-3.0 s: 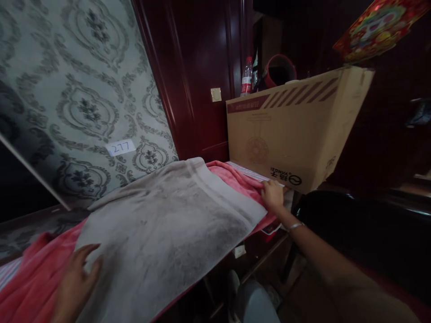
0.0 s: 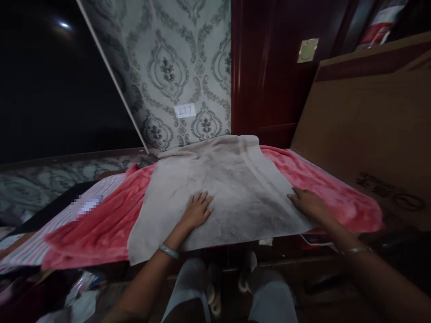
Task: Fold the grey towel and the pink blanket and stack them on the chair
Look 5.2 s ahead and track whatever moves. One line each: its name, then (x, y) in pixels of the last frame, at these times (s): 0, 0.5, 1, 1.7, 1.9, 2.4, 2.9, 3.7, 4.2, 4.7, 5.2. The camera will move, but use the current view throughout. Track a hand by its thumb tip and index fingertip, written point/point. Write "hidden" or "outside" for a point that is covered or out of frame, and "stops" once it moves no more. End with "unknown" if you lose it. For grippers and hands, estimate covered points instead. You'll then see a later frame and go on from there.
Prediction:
left hand: (210, 209)/(212, 197) (147, 219)/(138, 213) (141, 220)/(139, 220) (147, 197)/(144, 205) (152, 182)/(150, 189) (156, 175)/(155, 178) (157, 174)/(153, 174) (189, 175)/(190, 176) (188, 174)/(189, 175) (184, 174)/(185, 176) (173, 177)/(174, 178)

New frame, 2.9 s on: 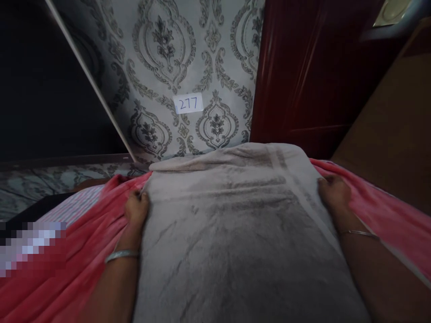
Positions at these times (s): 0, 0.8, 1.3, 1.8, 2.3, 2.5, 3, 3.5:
grey towel: (232, 224) (229, 226) (228, 228) (224, 224) (224, 226) (218, 229) (221, 225) (226, 222)
left hand: (144, 193)/(140, 191) (190, 197)/(192, 197) (189, 195)/(191, 196) (183, 196)/(184, 197) (167, 199)/(169, 200) (164, 193)/(165, 195) (167, 200)/(169, 201) (183, 205)/(184, 190)
right hand: (320, 179)/(323, 178) (248, 192)/(245, 193) (249, 189)/(247, 192) (246, 195)/(245, 194) (248, 191)/(247, 194) (250, 190)/(248, 192) (248, 190)/(246, 191) (274, 182)/(272, 177)

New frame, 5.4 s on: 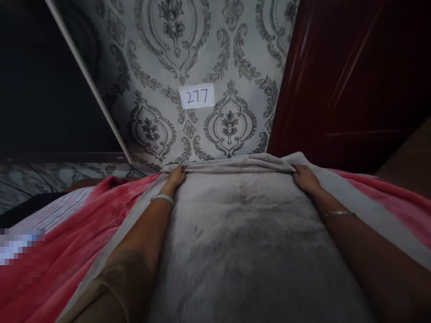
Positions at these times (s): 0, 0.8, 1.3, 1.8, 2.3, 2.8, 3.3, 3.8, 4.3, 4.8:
left hand: (184, 171)/(186, 167) (179, 268)/(181, 235) outside/(159, 313) outside outside outside outside/(165, 317) (115, 289)/(117, 253) (157, 216)/(159, 202) (171, 191)/(168, 183)

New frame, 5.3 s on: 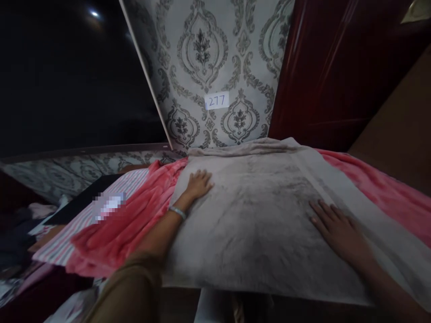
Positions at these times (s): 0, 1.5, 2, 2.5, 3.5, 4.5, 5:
grey towel: (256, 211) (256, 211) (256, 211) (252, 212) (245, 204) stops
left hand: (212, 184)/(209, 175) (173, 242)/(176, 226) (172, 241)/(176, 224) (193, 215)/(194, 207) (228, 179)/(228, 179) (225, 174)/(228, 175) (189, 178)/(186, 174)
right hand: (313, 220)/(309, 204) (334, 241)/(329, 223) (332, 238)/(327, 221) (324, 225)/(316, 216) (257, 177)/(255, 176) (258, 171)/(254, 172) (257, 175)/(255, 176)

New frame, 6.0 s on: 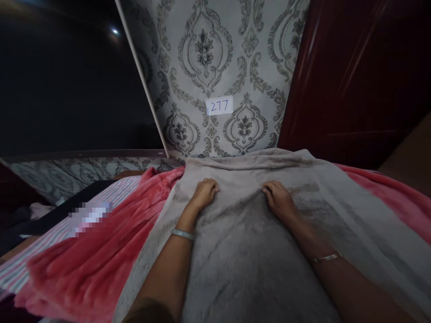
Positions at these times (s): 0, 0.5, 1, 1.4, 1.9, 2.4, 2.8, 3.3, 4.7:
grey towel: (246, 229) (245, 229) (244, 223) (252, 221) (257, 223) (259, 223) (258, 223) (256, 233) (272, 288)
left hand: (218, 191)/(219, 193) (222, 192)/(221, 193) (216, 181)/(218, 182) (223, 182)/(218, 187) (223, 182)/(218, 187) (223, 181)/(218, 186) (220, 182)/(215, 187) (211, 187)/(207, 190) (100, 244)/(122, 228)
right hand: (264, 189)/(260, 190) (262, 190)/(258, 191) (262, 188)/(257, 187) (276, 190)/(271, 186) (309, 194)/(299, 188) (303, 191)/(299, 187) (313, 180)/(308, 179) (320, 180)/(313, 183) outside

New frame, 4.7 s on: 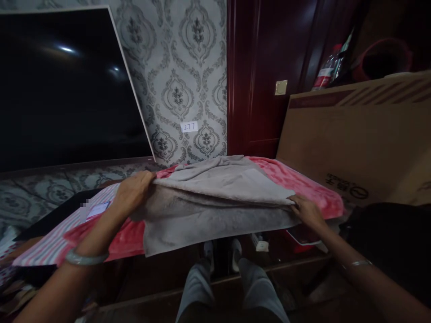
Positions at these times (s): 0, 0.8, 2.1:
grey towel: (219, 199) (223, 191) (223, 195)
left hand: (150, 185)/(155, 182) (134, 119)/(123, 121) (161, 224)/(173, 216)

